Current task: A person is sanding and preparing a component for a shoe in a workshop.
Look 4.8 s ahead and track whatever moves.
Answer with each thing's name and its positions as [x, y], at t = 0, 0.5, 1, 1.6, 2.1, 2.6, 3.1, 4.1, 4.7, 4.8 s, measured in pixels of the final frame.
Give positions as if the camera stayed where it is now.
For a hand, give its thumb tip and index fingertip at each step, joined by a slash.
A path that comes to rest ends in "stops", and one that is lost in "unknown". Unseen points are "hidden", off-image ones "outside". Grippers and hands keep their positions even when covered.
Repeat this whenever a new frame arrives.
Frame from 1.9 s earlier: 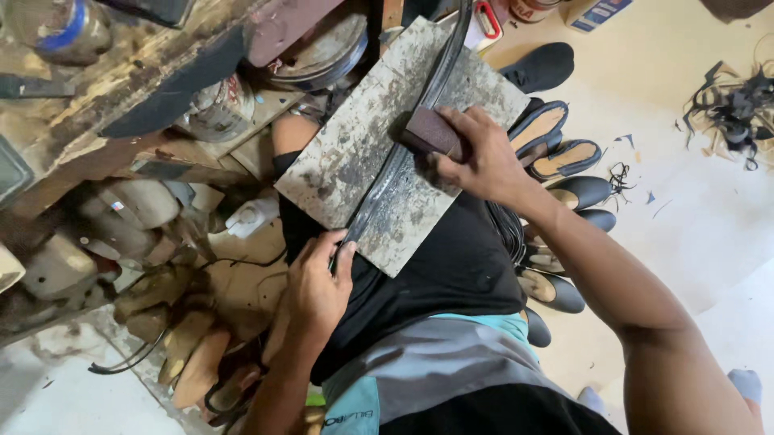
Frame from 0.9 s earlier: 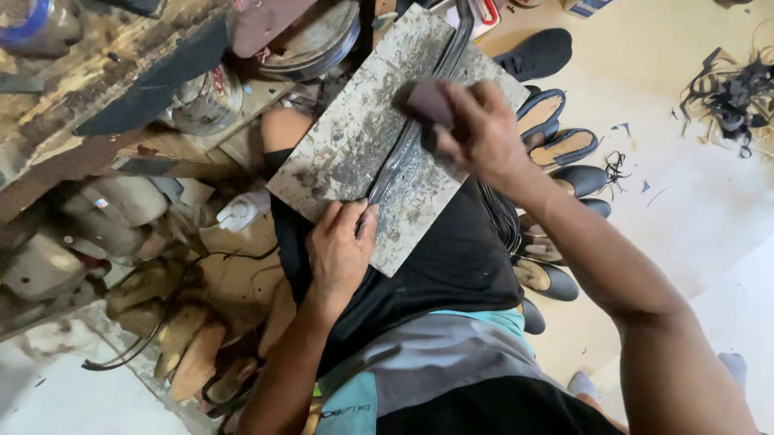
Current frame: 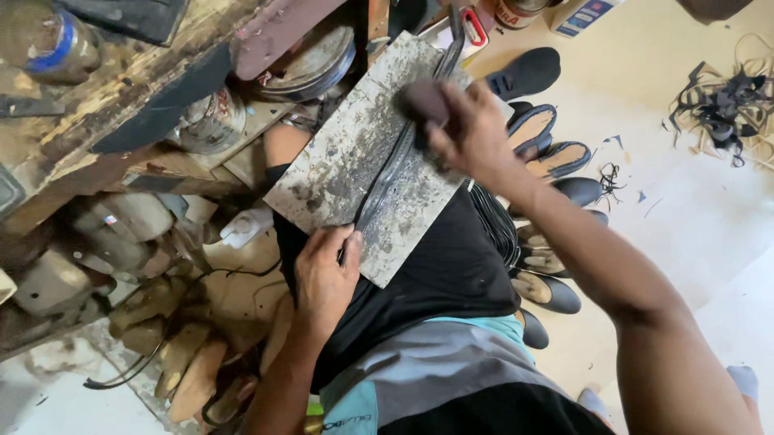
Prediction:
maroon sandpaper block: [428, 103] [447, 74] [432, 95] [375, 166] [389, 122] [412, 89] [428, 82] [374, 144] [382, 156] [379, 160]
bunch of long black strips: [400, 150] [404, 133] [398, 137] [385, 117] [378, 139] [384, 129] [388, 130] [387, 107] stops
left hand: [357, 233]/[355, 226] [378, 184]/[368, 176] [358, 222]/[348, 208] [361, 199]/[351, 198] [348, 216]/[342, 199] [339, 224]/[338, 212] [344, 214]/[338, 195] [349, 202]/[350, 197] [338, 216]/[340, 202] [346, 216]/[342, 200]
right hand: [435, 128]/[449, 83] [439, 110]/[448, 66] [423, 130]/[435, 89] [387, 182]/[388, 138] [393, 158]/[393, 122] [407, 122]/[418, 81] [427, 112]/[434, 70] [389, 163]/[392, 118] [388, 180]/[385, 135] [385, 182]/[384, 136]

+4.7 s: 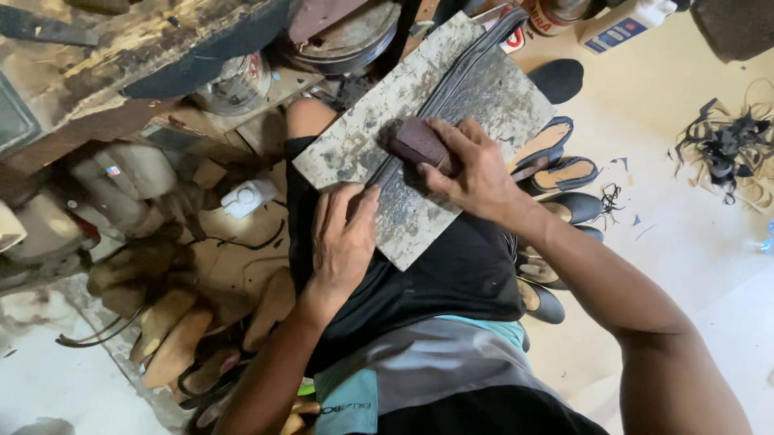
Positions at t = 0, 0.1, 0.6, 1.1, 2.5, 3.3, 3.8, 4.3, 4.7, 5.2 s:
maroon sandpaper block: [421, 145] [418, 149] [400, 177] [460, 91] [402, 167] [436, 117] [392, 192] [383, 214] [385, 213] [382, 221]
bunch of long black strips: [437, 100] [439, 94] [433, 104] [428, 114] [450, 86] [450, 83] [444, 106] [438, 108] stops
left hand: [375, 201]/[377, 187] [384, 201]/[380, 185] [389, 218]/[374, 198] [385, 214]/[376, 188] [392, 206]/[374, 188] [386, 162]/[373, 169] [432, 120]/[448, 100] stops
right hand: [422, 170]/[428, 124] [420, 172]/[427, 124] [410, 191]/[409, 151] [444, 129]/[459, 88] [405, 186]/[408, 139] [439, 137]/[451, 95] [400, 212]/[408, 169] [390, 235]/[393, 189] [397, 237]/[400, 188] [394, 244]/[394, 198]

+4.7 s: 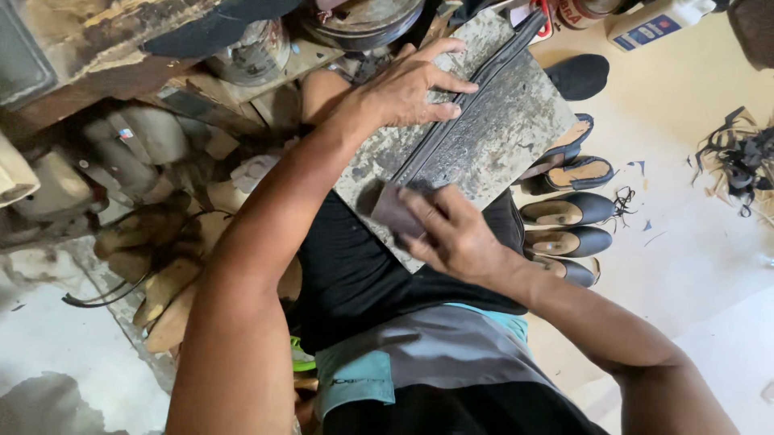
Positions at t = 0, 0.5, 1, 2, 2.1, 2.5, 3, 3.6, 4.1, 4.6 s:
maroon sandpaper block: [398, 210] [394, 219] [415, 196] [551, 155] [561, 143] [506, 163] [479, 271] [409, 242] [336, 336] [383, 313]
bunch of long black strips: [460, 101] [459, 103] [468, 99] [475, 73] [480, 72] [450, 103] [451, 141] [416, 169] [327, 166] [284, 316]
left hand: [454, 116]/[472, 94] [453, 120]/[470, 95] [457, 113]/[466, 68] [447, 129]/[448, 81] [441, 124]/[435, 77] [433, 134]/[429, 120] [462, 204]/[445, 182] [340, 295]/[351, 292] [317, 338]/[296, 345] [133, 392]/[130, 378]
right hand: [408, 236]/[415, 186] [405, 243]/[409, 196] [423, 223]/[433, 167] [530, 179]/[548, 151] [558, 149]/[553, 144] [514, 166]/[506, 162] [476, 315]/[467, 254] [411, 265]/[396, 230] [378, 355]/[325, 247] [413, 345]/[359, 296]

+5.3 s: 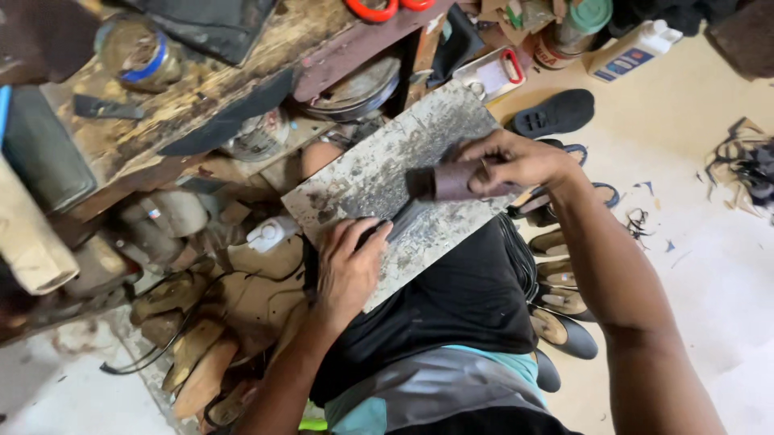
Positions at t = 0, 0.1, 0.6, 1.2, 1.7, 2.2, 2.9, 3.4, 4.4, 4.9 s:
maroon sandpaper block: [466, 180] [473, 158] [520, 137] [444, 183] [476, 149] [488, 139] [473, 156] [509, 141] [466, 140] [427, 204]
bunch of long black strips: [400, 219] [406, 208] [407, 205] [410, 208] [418, 214] [416, 209] [417, 219] [414, 227] [406, 226] [402, 228]
left hand: [384, 241]/[391, 221] [388, 239]/[401, 221] [406, 220]/[412, 208] [415, 221]/[422, 201] [414, 227]/[427, 212] [413, 228]/[424, 211] [414, 233]/[427, 219] [409, 238]/[422, 224] [403, 238]/[408, 230] [400, 242]/[401, 238]
right hand: [476, 195]/[457, 190] [481, 175]/[468, 167] [534, 145]/[523, 151] [456, 191]/[460, 156] [466, 179]/[481, 139] [481, 173]/[491, 132] [462, 195]/[469, 157] [495, 164]/[510, 121] [458, 172]/[468, 131] [431, 228]/[430, 192]

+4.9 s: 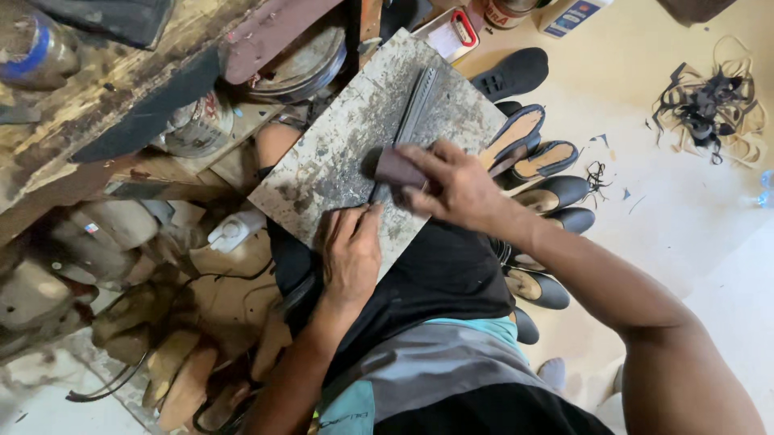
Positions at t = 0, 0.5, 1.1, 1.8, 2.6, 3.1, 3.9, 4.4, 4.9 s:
maroon sandpaper block: [402, 170] [393, 180] [395, 178] [411, 139] [424, 123] [423, 124] [434, 75] [434, 99] [391, 177]
bunch of long black strips: [379, 197] [374, 198] [375, 197] [386, 184] [390, 164] [391, 170] [395, 156] [398, 149] [404, 145]
left hand: [378, 212]/[379, 208] [363, 209]/[362, 211] [366, 208]/[363, 218] [370, 212]/[364, 221] [376, 204]/[371, 192] [368, 222]/[363, 216] [360, 231]/[364, 216] [382, 191]/[378, 177] [360, 228]/[356, 224]
right hand: [409, 195]/[403, 158] [406, 191]/[406, 145] [409, 184]/[414, 141] [428, 152]/[431, 107] [423, 153]/[431, 110] [419, 159]/[427, 113] [430, 109]/[437, 69] [432, 123]/[440, 84] [401, 194]/[397, 155]

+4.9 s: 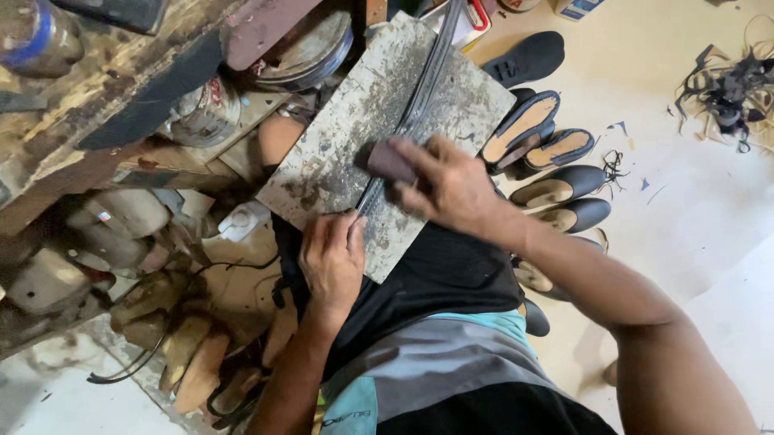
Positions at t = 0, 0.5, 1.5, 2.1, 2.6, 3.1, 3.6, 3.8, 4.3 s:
maroon sandpaper block: [393, 163] [423, 103] [415, 121] [410, 128] [418, 109] [397, 154] [414, 123] [424, 113] [437, 88]
bunch of long black strips: [405, 130] [395, 142] [395, 144] [392, 153] [397, 141] [418, 110] [429, 94] [399, 131] [400, 130]
left hand: [361, 215]/[357, 212] [362, 218]/[353, 214] [372, 184]/[373, 171] [353, 225]/[347, 219] [351, 229]/[342, 223] [352, 228]/[343, 221] [372, 179]/[373, 172] [362, 204]/[358, 187] [351, 213]/[340, 202]
right hand: [403, 180]/[399, 141] [420, 133]/[429, 84] [428, 139]/[428, 98] [407, 171]/[409, 131] [417, 140]/[434, 93] [410, 167]/[415, 128] [422, 146]/[432, 99] [420, 149]/[424, 101] [425, 130]/[435, 80]

